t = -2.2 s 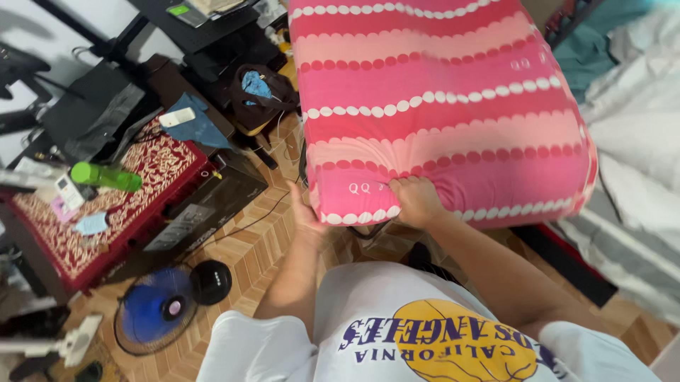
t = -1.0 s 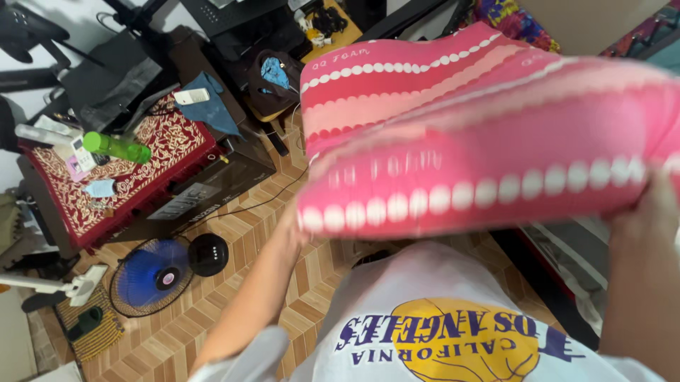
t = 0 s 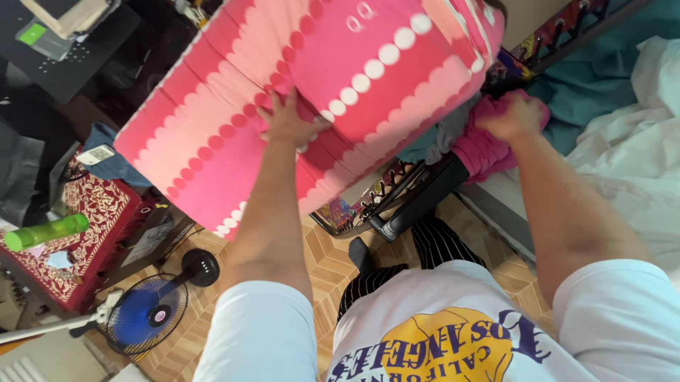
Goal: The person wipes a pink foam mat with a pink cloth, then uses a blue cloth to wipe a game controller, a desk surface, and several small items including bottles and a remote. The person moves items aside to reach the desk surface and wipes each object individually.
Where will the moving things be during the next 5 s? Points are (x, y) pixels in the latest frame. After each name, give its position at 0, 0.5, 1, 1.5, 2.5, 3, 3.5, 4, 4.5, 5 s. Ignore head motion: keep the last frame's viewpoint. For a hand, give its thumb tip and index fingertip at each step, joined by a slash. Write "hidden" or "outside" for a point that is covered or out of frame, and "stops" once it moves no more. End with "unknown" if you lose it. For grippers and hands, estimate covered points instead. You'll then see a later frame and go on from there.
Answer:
pink striped foam mat: (313, 106) (307, 112) (320, 121) (325, 109) (343, 65) (334, 72) (361, 87) (318, 73) stops
pink cloth: (494, 136) (449, 163) (442, 183) (399, 203) (304, 241) (298, 237) (335, 241) (341, 216) (289, 193) (316, 121)
white and pale aqua cloth: (441, 136) (441, 136) (428, 148) (416, 160) (364, 200) (276, 262) (348, 219) (374, 205) (283, 268) (269, 237)
left hand: (331, 129)/(293, 88) (327, 129)/(287, 89) (322, 135)/(278, 93) (332, 153)/(284, 113) (299, 245)/(304, 235) (296, 237)/(297, 239) (324, 244)/(318, 245) (326, 216)/(342, 231) (310, 211)/(278, 224) (260, 185)/(269, 183)
right hand: (473, 125)/(497, 101) (458, 178)/(455, 158) (430, 145)/(432, 125) (419, 200)/(409, 187) (364, 102)/(325, 67) (372, 7)/outside (360, 7)/outside (351, 94)/(326, 58) (341, 109)/(332, 86) (287, 72)/(273, 65)

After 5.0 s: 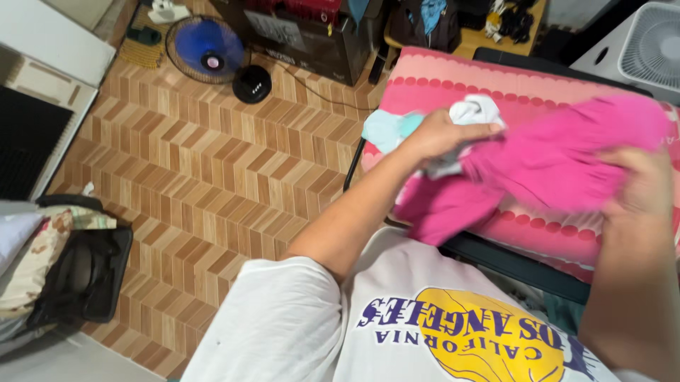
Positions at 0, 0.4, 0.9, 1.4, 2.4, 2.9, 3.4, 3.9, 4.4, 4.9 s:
pink cloth: (547, 164) (613, 218) (610, 221) (586, 175) hidden hidden hidden hidden hidden hidden
white and pale aqua cloth: (430, 129) (475, 186) (502, 170) (482, 166) (482, 166) (482, 166) hidden hidden hidden hidden
left hand: (490, 119)/(468, 117) (523, 163)/(507, 166) (556, 97)/(529, 56) (398, 180)/(379, 156) (261, 193)/(254, 191) (257, 154)/(253, 150) (239, 73)/(236, 73) (242, 15)/(242, 15) (280, 19)/(279, 18) (281, 16)/(280, 16)
right hand: (600, 137)/(604, 121) (635, 187)/(634, 181) (634, 190)/(664, 179) (497, 161)/(536, 136) (363, 136)/(369, 117) (335, 117)/(342, 114) (312, 46)/(316, 48) outside outside outside

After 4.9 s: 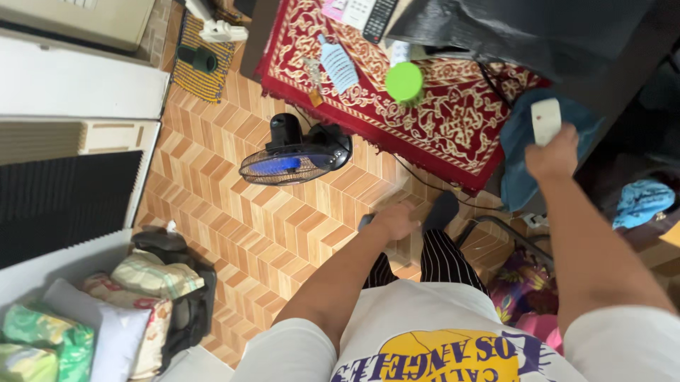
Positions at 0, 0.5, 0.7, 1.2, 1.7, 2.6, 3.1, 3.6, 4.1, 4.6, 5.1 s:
small white remote: (546, 121) (390, 132) (401, 102) (352, 93) stops
black fan with blue blades: (290, 159) (275, 158) (288, 151) (289, 148) (290, 138) (241, 144) (232, 162) stops
blue cloth: (531, 143) (531, 143) (531, 143) (531, 143) (531, 143) (531, 143) (538, 137) (527, 163) (374, 227) (350, 198) (403, 203)
left hand: (418, 223)/(411, 206) (329, 182)/(306, 152) (299, 175)/(280, 133) (285, 173)/(290, 135) (280, 161)/(282, 134) (241, 153)/(223, 136) (336, 186)/(344, 155) (405, 196)/(410, 173) (397, 180)/(401, 161) (339, 175)/(349, 165) (358, 107)/(403, 111)
right hand: (530, 146)/(560, 126) (396, 155)/(413, 138) (407, 121)/(425, 108) (376, 154)/(386, 136) (357, 178)/(362, 165) (415, 190)/(428, 182) (503, 179)/(537, 169) (544, 159)/(539, 156) (416, 194)/(421, 185) (437, 147)/(430, 131) outside

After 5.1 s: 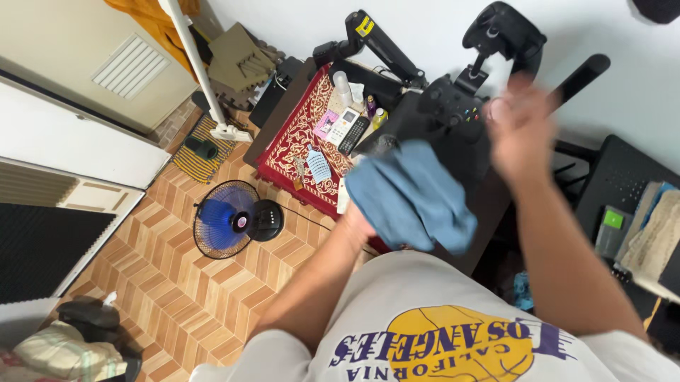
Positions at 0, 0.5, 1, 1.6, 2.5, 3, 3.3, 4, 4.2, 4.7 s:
blue cloth: (412, 197) (424, 147) (427, 120) (414, 161) (325, 199) (331, 199) (325, 186) (341, 203) (345, 199) (360, 201)
black game controller: (508, 35) (507, 44) (471, 114) (430, 128) (341, 180) (346, 163) (338, 158) (372, 227) (376, 223) (370, 166)
left hand: (384, 162)/(408, 167) (385, 122)/(419, 119) (437, 120)/(450, 113) (416, 144)/(426, 153) (332, 172)/(354, 171) (328, 181)/(346, 173) (327, 173)/(336, 166) (350, 186)/(354, 177) (345, 167)/(355, 175) (356, 178)/(367, 177)
right hand: (503, 93)/(505, 90) (508, 53)/(512, 47) (459, 150)/(490, 88) (430, 188)/(444, 131) (344, 222)/(349, 167) (371, 203)/(364, 145) (367, 212)/(344, 165) (395, 254)/(379, 220) (399, 249)/(389, 215) (386, 219)/(381, 186)

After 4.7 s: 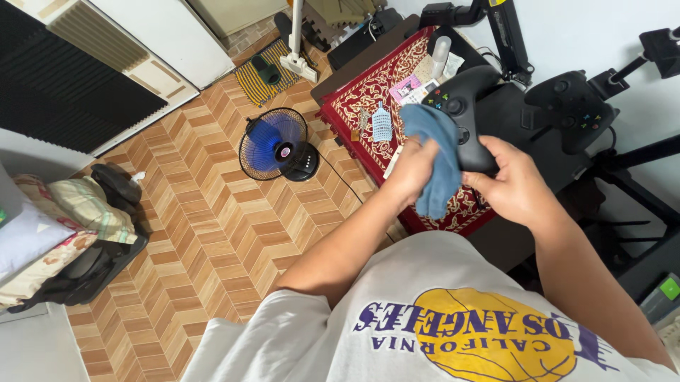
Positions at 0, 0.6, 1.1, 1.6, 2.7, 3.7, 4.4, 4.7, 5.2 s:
blue cloth: (436, 154) (447, 142) (437, 157) (452, 156) (441, 167) (459, 189) (667, 62) (563, 59) (617, 51)
black game controller: (465, 117) (466, 92) (488, 90) (517, 84) (457, 135) (472, 127) (479, 121) (510, 117) (509, 124)
black controller holder bracket: (659, 50) (659, 50) (659, 50) (659, 50) (659, 50) (659, 50) (659, 50) (587, 50) (596, 62)
left hand: (437, 132)/(445, 136) (435, 120)/(443, 116) (414, 144)/(435, 140) (460, 180)/(463, 173) (434, 124)/(471, 140) (461, 114)/(478, 126) (483, 131)/(482, 124) (512, 129)/(511, 120) (513, 134)/(514, 125)
right hand: (461, 176)/(466, 142) (459, 173)/(461, 141) (470, 153)/(481, 121) (479, 140)/(504, 112) (494, 167)/(471, 157) (465, 183)/(493, 136) (655, 51)/outside (598, 49)/(595, 40) (628, 54)/(638, 38)

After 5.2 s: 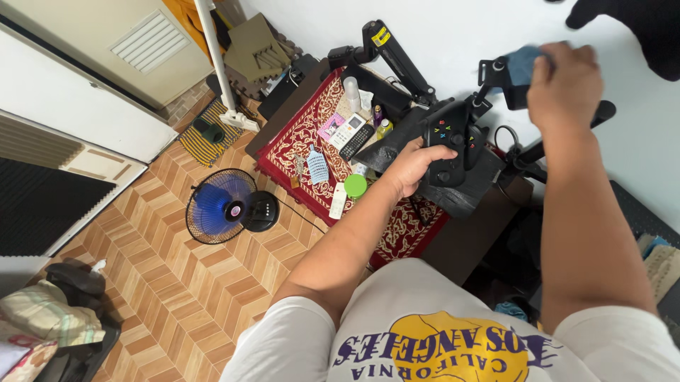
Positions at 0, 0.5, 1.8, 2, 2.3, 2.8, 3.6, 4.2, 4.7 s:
blue cloth: (526, 66) (511, 95) (462, 196) (473, 195) (462, 228) (450, 224) (441, 110) (422, 112) (414, 120)
black game controller: (446, 143) (447, 143) (435, 156) (441, 163) (441, 179) (439, 186) (505, 91) (500, 101) (506, 99)
left hand: (450, 153)/(451, 142) (451, 152)/(453, 143) (420, 141)/(448, 148) (433, 137)/(452, 154) (455, 141)/(459, 165) (461, 144)/(465, 177) (474, 109)/(451, 86) (462, 118)/(446, 106) (453, 126)/(438, 115)
right hand: (535, 68)/(540, 52) (491, 116)/(502, 91) (467, 164)/(474, 147) (462, 166)/(471, 136) (430, 213)/(451, 130) (465, 159)/(449, 161) (550, 83)/(534, 76) (515, 131)/(543, 127) (517, 102)/(512, 111)

